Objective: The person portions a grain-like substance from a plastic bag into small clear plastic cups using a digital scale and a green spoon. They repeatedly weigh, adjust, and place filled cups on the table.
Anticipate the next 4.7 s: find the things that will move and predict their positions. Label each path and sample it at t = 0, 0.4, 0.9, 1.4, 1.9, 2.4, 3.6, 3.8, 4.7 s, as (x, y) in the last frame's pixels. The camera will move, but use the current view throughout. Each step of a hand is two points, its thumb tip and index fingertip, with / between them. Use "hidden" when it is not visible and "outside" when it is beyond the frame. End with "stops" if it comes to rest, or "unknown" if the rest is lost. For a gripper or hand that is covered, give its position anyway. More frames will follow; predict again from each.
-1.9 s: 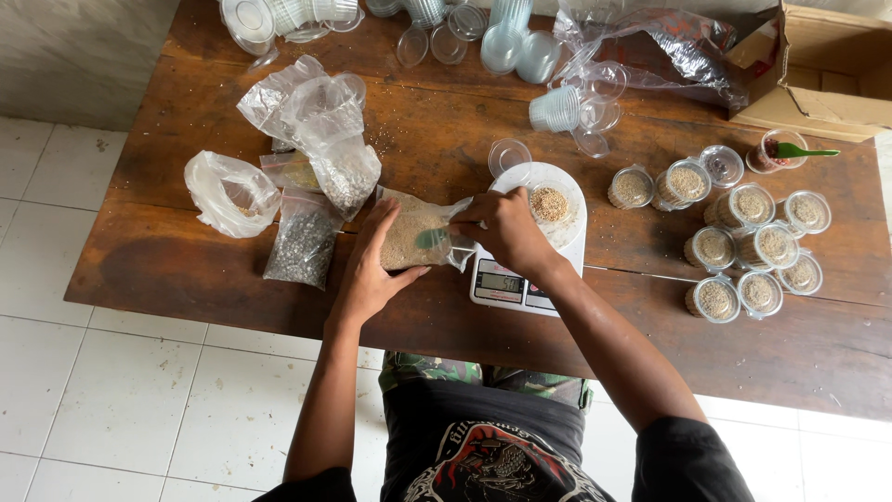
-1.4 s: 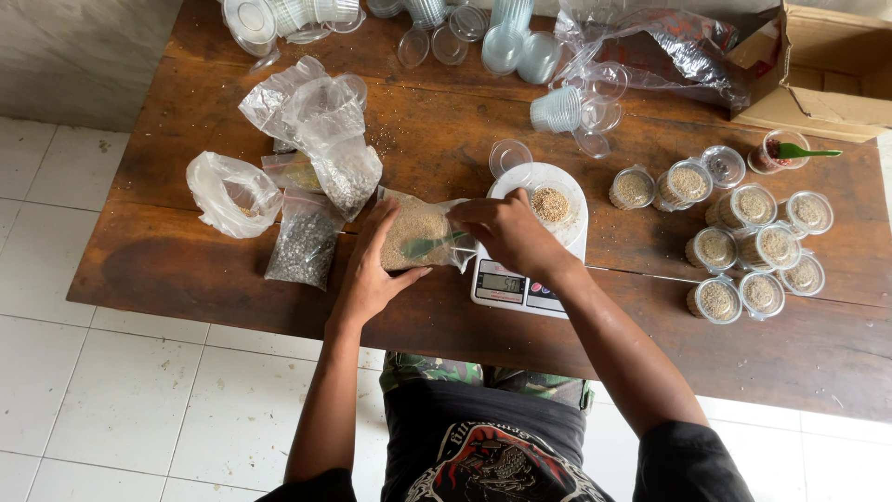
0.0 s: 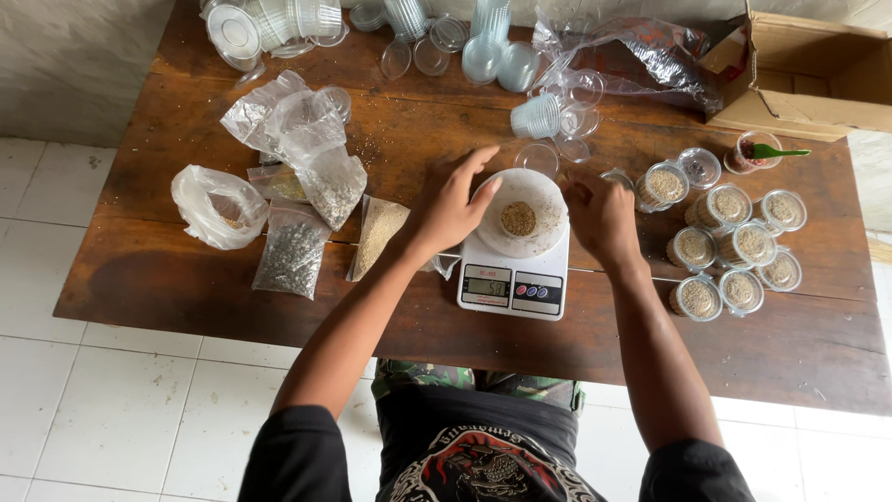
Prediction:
small clear cup of grain: (519, 219) (519, 219) (519, 219) (532, 224) (531, 224) (546, 210) (547, 220) stops
clear round lid: (537, 162) (538, 161) (518, 189) (523, 218) (525, 219) (539, 204) (539, 213) stops
left hand: (498, 182)/(499, 146) (521, 145)/(510, 119) (523, 173)/(519, 165) (520, 220)/(504, 203) (520, 225)/(506, 208) (533, 194)/(513, 195) (527, 197)/(532, 180) (532, 198)/(536, 187) (529, 198)/(522, 214)
right hand: (575, 185)/(571, 181) (544, 170)/(541, 152) (552, 205)/(541, 195) (547, 206)/(551, 192) (545, 217)/(541, 217) (557, 194)/(555, 194) (561, 194)/(554, 237) (553, 193)/(544, 235) (546, 199)/(537, 243)

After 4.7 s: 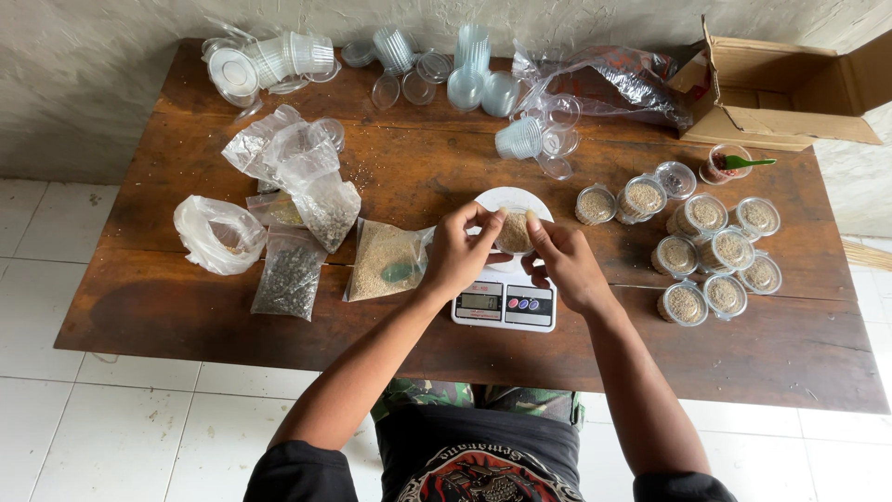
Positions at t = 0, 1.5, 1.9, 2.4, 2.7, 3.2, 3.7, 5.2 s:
small clear cup of grain: (514, 233) (518, 244) (520, 241) (519, 244) (512, 238) (512, 242) (522, 233) (597, 202)
clear round lid: (514, 230) (517, 241) (520, 238) (519, 241) (512, 235) (512, 240) (519, 232) (596, 199)
left hand: (510, 215)/(505, 230) (527, 210)/(519, 241) (507, 219)/(505, 229) (511, 224)/(509, 231) (497, 219)/(492, 227) (510, 224)/(502, 211) (514, 231)/(509, 225) (496, 431)/(513, 375)
right hand: (527, 216)/(522, 258) (525, 215)/(529, 260) (533, 217)/(538, 266) (529, 216)/(539, 262) (530, 213)/(527, 264) (533, 221)/(526, 262) (525, 230)/(546, 197) (608, 217)/(581, 178)

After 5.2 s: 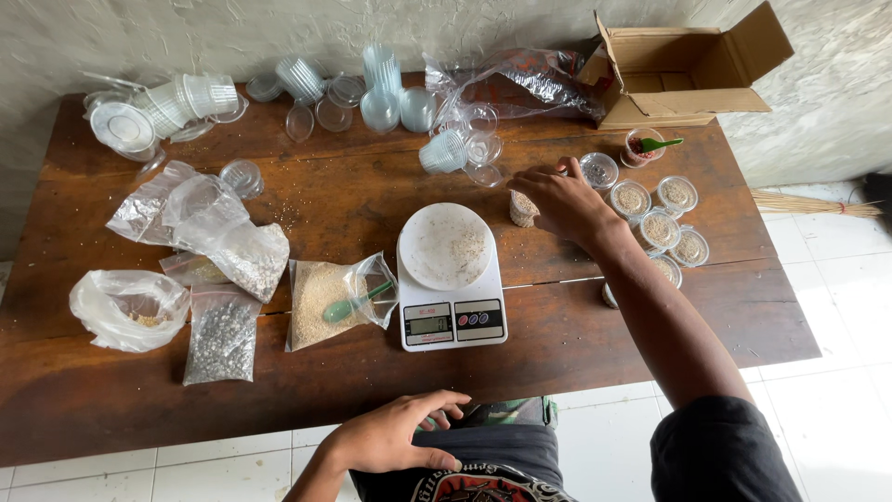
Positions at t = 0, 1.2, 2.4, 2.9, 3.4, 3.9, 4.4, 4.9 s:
left hand: (456, 467)/(469, 400) (446, 454)/(459, 391) (309, 305)/(286, 284) (331, 292)/(311, 269) (445, 156)/(423, 129) (457, 150)/(436, 130) (459, 149)/(437, 129) (453, 151)/(429, 127)
right hand: (540, 219)/(507, 185) (541, 229)/(514, 188) (491, 162)/(484, 150) (443, 160)/(445, 157) (452, 155)/(450, 156) (459, 152)/(458, 162) (453, 158)/(459, 155) (477, 150)/(476, 146)

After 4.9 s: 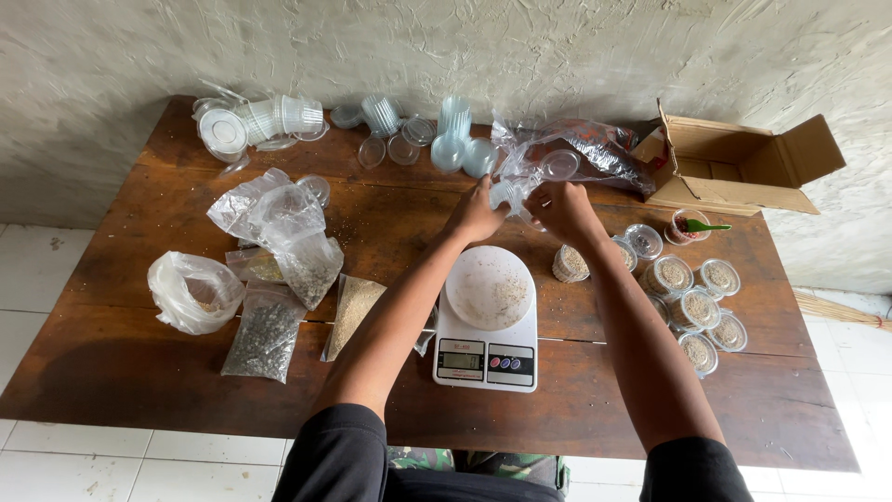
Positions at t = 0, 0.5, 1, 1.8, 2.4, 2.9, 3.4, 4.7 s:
green plastic spoon: (394, 333) (394, 333) (394, 333) hidden hidden hidden hidden (438, 319)
small clear plastic cup: (531, 209) (527, 234) (499, 273) (474, 293) stops
clear round lid: hidden (488, 215) (457, 242) (450, 251) stops
left hand: (510, 203)/(489, 178) (518, 225)/(498, 181) (455, 242)/(455, 244) (449, 255)/(445, 258) stops
right hand: (531, 207)/(530, 203) (542, 255)/(535, 251) (517, 296)/(514, 292) (427, 321)/(422, 324) (426, 305)/(425, 310) (413, 319)/(412, 322) (414, 328)/(417, 334) (451, 312)/(460, 314)

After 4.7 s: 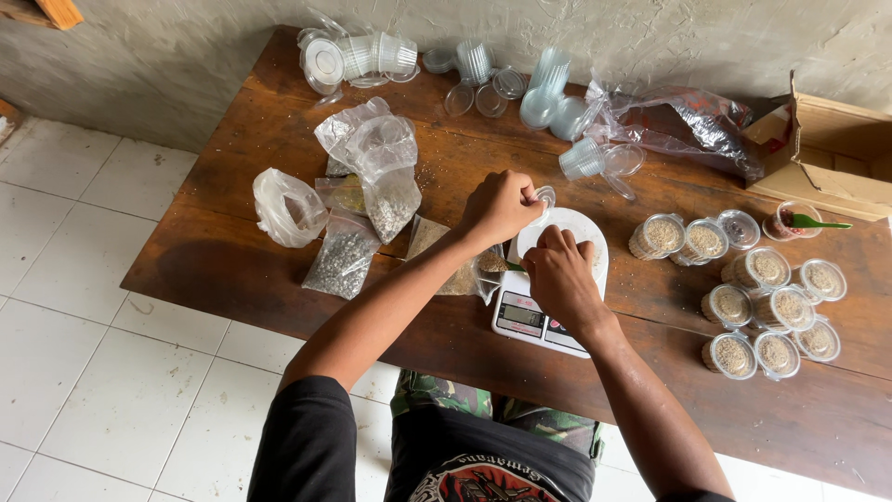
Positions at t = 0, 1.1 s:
green plastic spoon: (511, 266) (567, 246)
right hand: (524, 264)/(532, 267) (591, 250)/(595, 252)

